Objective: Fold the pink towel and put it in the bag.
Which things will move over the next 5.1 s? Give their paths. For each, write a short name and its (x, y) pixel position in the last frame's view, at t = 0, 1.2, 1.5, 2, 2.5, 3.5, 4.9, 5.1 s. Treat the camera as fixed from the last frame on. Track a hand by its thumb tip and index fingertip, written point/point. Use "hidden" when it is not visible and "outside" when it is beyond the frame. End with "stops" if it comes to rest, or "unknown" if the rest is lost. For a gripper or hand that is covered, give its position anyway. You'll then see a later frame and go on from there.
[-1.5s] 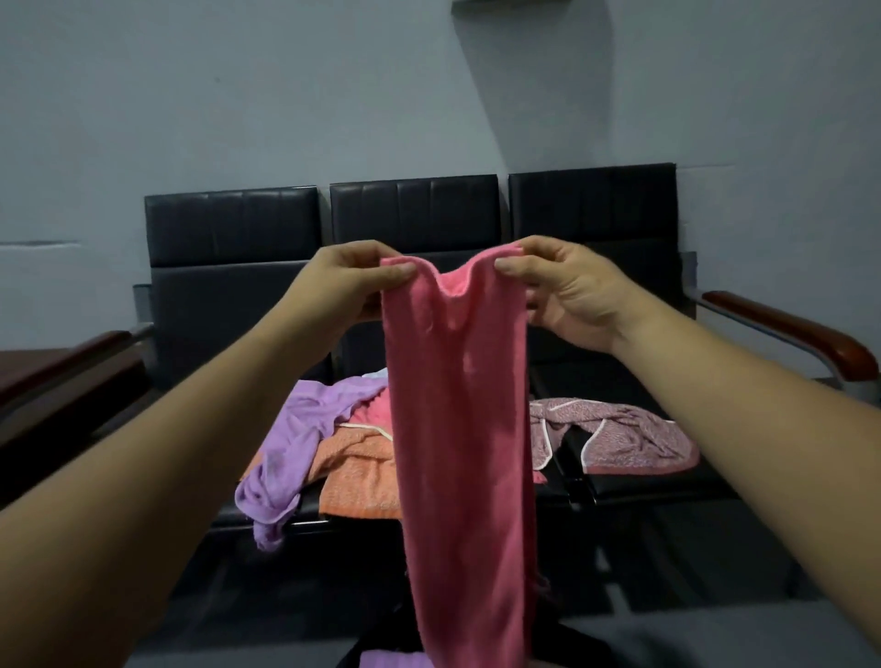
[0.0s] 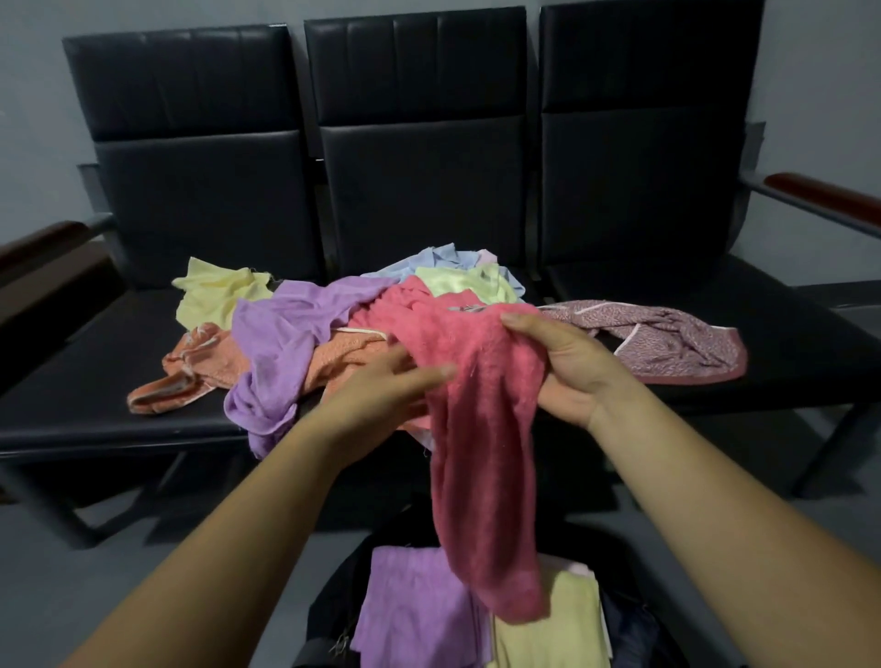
pink towel: (482, 434) (486, 404) (489, 415) (474, 435) (479, 412) (487, 407) (480, 427) (481, 442)
left hand: (459, 371)/(461, 360) (417, 366)/(424, 338) (410, 328)/(417, 334) (406, 340)/(401, 333) (406, 338)/(405, 326) (446, 331)/(437, 335) (430, 385)/(439, 369) (425, 376)/(434, 374)
right hand: (494, 325)/(481, 319) (533, 305)/(517, 301) (538, 318)/(536, 307) (531, 331)/(513, 325) (545, 317)/(528, 305) (489, 380)/(499, 299) (522, 354)/(520, 337) (517, 411)/(501, 373)

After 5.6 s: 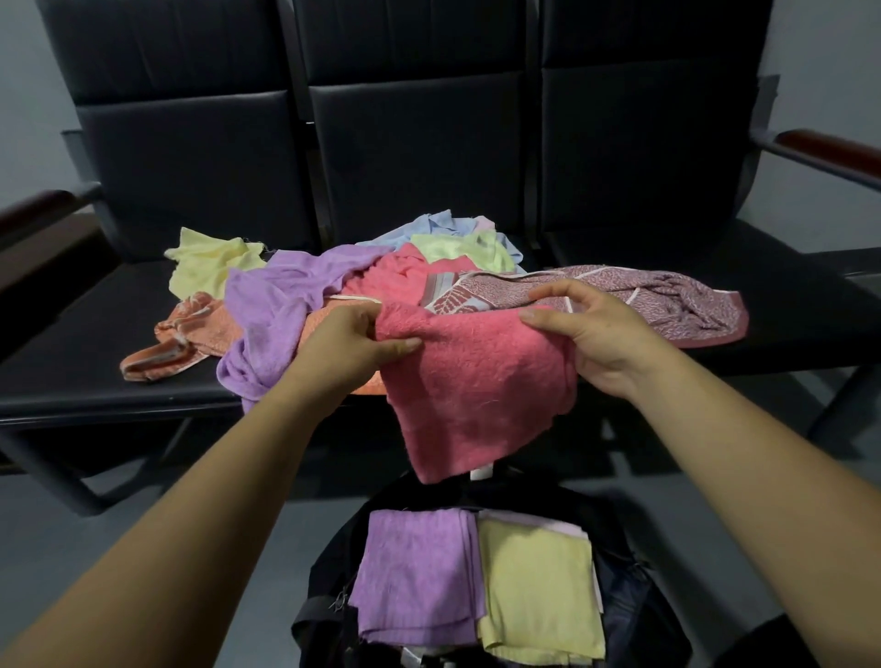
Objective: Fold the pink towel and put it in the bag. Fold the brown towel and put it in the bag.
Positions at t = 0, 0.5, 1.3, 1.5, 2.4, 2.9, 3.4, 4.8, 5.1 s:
pink towel: (475, 386) (483, 397) (536, 525) (553, 596) (539, 569) (553, 548) stops
brown leaf-patterned towel: (613, 289) (613, 289) (613, 289) (613, 289) (613, 289) (613, 289) (530, 280) (739, 391) (646, 451)
left hand: (418, 344)/(419, 331) (444, 366)/(431, 321) (492, 466)/(469, 468) (509, 518)/(487, 521) (500, 559)/(479, 566) (424, 370)/(420, 371) (398, 362)/(397, 349) (372, 64)/(450, 149) (410, 160)/(406, 157)
right hand: (518, 317)/(527, 299) (524, 367)/(525, 325) (574, 477)/(570, 472) (585, 548)/(577, 541) (595, 551)/(602, 548) (525, 352)/(527, 351) (491, 333)/(496, 329) (658, 153)/(664, 192) (667, 105)/(678, 134)

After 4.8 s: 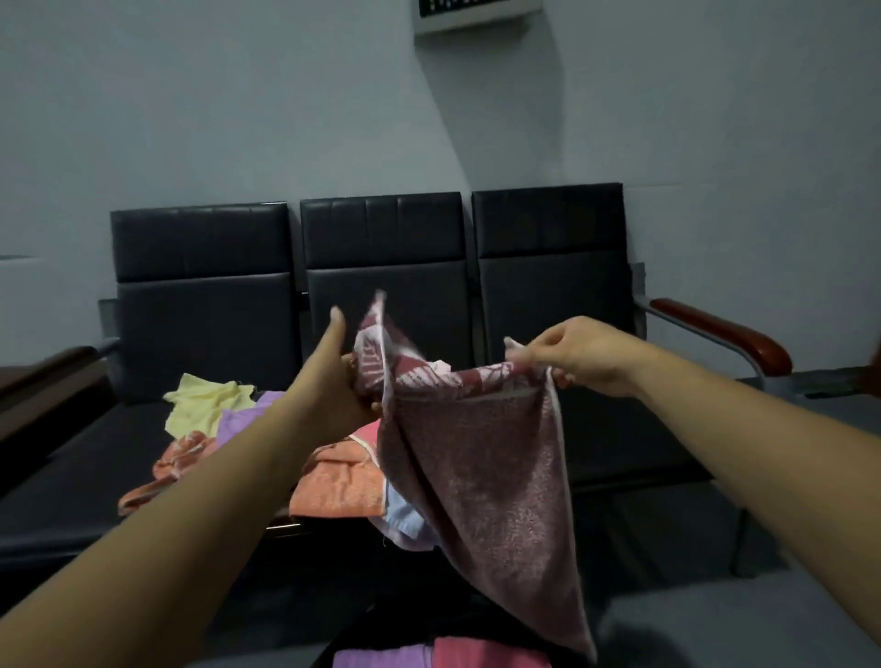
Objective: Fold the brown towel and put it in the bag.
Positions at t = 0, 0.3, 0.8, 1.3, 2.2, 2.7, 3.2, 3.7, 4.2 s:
brown leaf-patterned towel: (482, 475) (444, 492) (437, 479) (453, 487) (455, 497) (451, 509) (454, 474) (432, 475) (434, 467)
left hand: (357, 313)/(399, 350) (376, 358)/(373, 356) (303, 330)/(314, 339) (342, 334)/(357, 327) (411, 380)/(404, 389) (397, 350)/(398, 363) (391, 320)/(383, 336) (387, 313)/(388, 308) (382, 285)/(383, 288)
right hand: (505, 357)/(518, 372) (504, 335)/(516, 346) (553, 311)/(549, 312) (527, 307)/(522, 311) (454, 323)/(453, 337) (477, 369)/(467, 352) (500, 317)/(483, 297) (489, 321)/(490, 312) (488, 304)/(485, 300)

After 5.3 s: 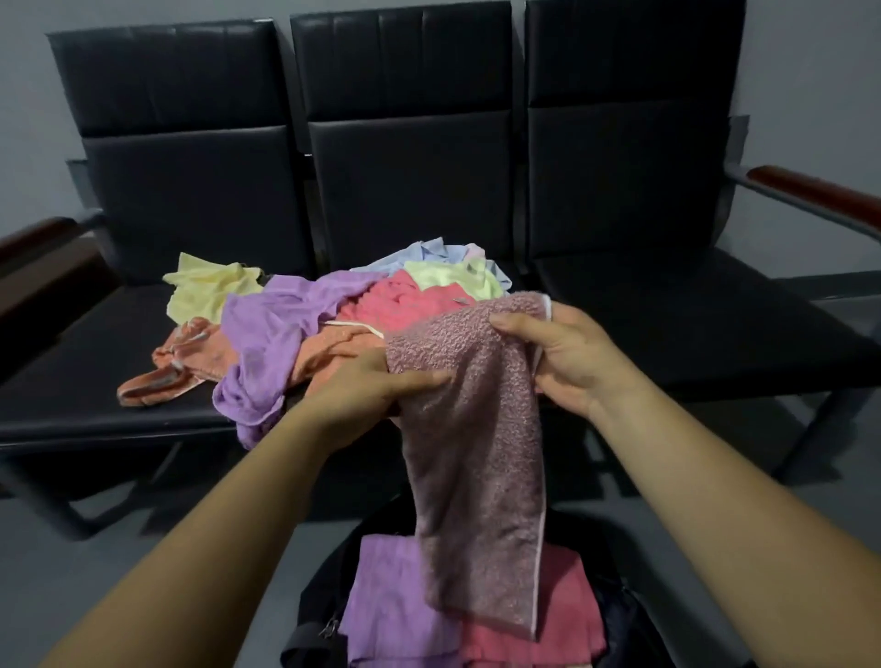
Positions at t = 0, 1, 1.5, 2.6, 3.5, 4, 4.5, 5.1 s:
brown leaf-patterned towel: (475, 455) (461, 409) (470, 404) (473, 375) (476, 397) (458, 387) (437, 398) (399, 536)
left hand: (448, 372)/(450, 355) (406, 309)/(419, 289) (405, 319)/(417, 317) (380, 290)/(367, 292) (405, 355)/(416, 336) (399, 346)/(400, 330) (372, 337)/(377, 313) (350, 514)/(357, 480)
right hand: (491, 327)/(485, 309) (516, 307)/(493, 302) (529, 299)/(513, 296) (517, 304)/(525, 250) (522, 324)/(513, 317) (520, 324)/(516, 315) (498, 319)/(484, 318) (440, 522)/(455, 477)

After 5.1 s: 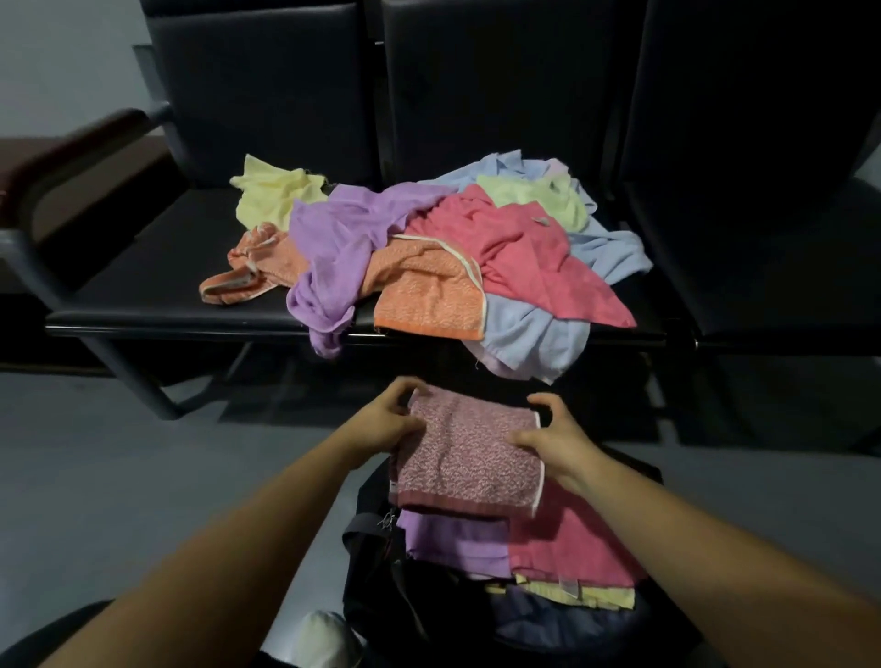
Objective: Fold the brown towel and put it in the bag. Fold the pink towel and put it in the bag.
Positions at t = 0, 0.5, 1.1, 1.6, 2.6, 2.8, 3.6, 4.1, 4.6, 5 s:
brown leaf-patterned towel: (468, 452) (464, 495) (443, 487) stops
pink towel: (513, 251) (513, 251) (513, 251) (512, 241) (653, 29) outside (593, 229) (531, 266) (574, 292) (520, 285)
left hand: (419, 425)/(426, 395) (432, 507)/(432, 466) (445, 405)/(447, 408) (479, 319)/(477, 288) (627, 62)/(640, 6) outside outside outside outside outside/(450, 14)
right hand: (506, 444)/(522, 404) (494, 531)/(492, 482) (495, 408)/(496, 411) (559, 295)/(568, 284) outside outside outside (580, 85)/(577, 51) (625, 135)/(644, 137) (655, 227)/(680, 227)

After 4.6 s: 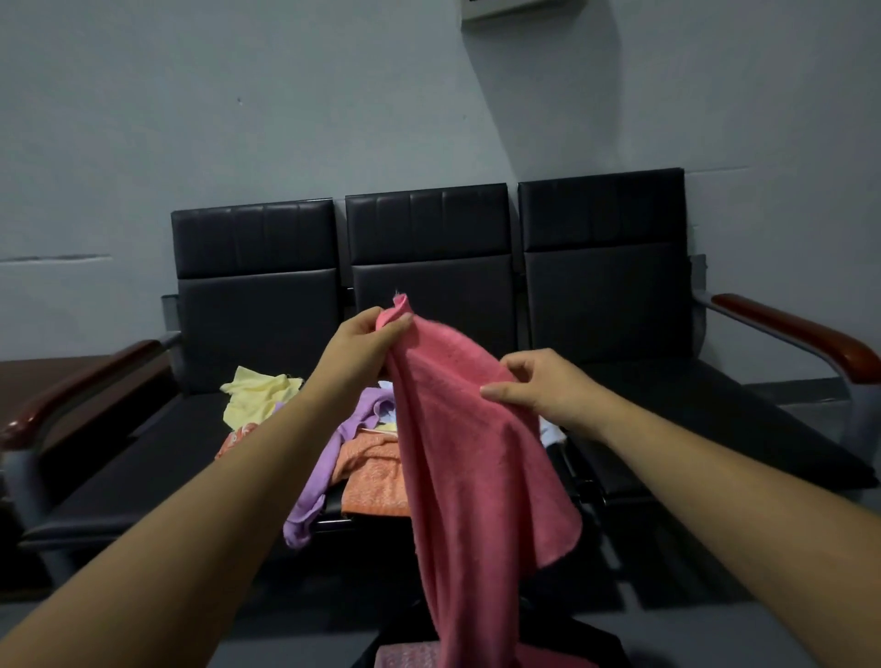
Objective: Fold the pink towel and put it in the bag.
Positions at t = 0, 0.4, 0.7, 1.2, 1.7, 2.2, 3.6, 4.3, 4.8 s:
pink towel: (475, 475) (443, 472) (452, 489) (462, 501) (463, 523) (462, 527) (472, 476) (490, 465) (467, 498)
left hand: (410, 315)/(416, 324) (383, 310)/(385, 338) (356, 319)/(371, 342) (360, 364)/(366, 350) (402, 380)/(406, 379) (435, 386)/(440, 386) (407, 326)/(401, 321) (454, 445)/(466, 435) (426, 384)/(454, 382)
right hand: (477, 391)/(486, 392) (512, 432)/(523, 432) (541, 461)/(545, 465) (580, 381)/(575, 371) (538, 368)/(530, 359) (462, 385)/(457, 388) (517, 330)/(514, 325) (509, 294)/(515, 293) (507, 393)/(480, 420)

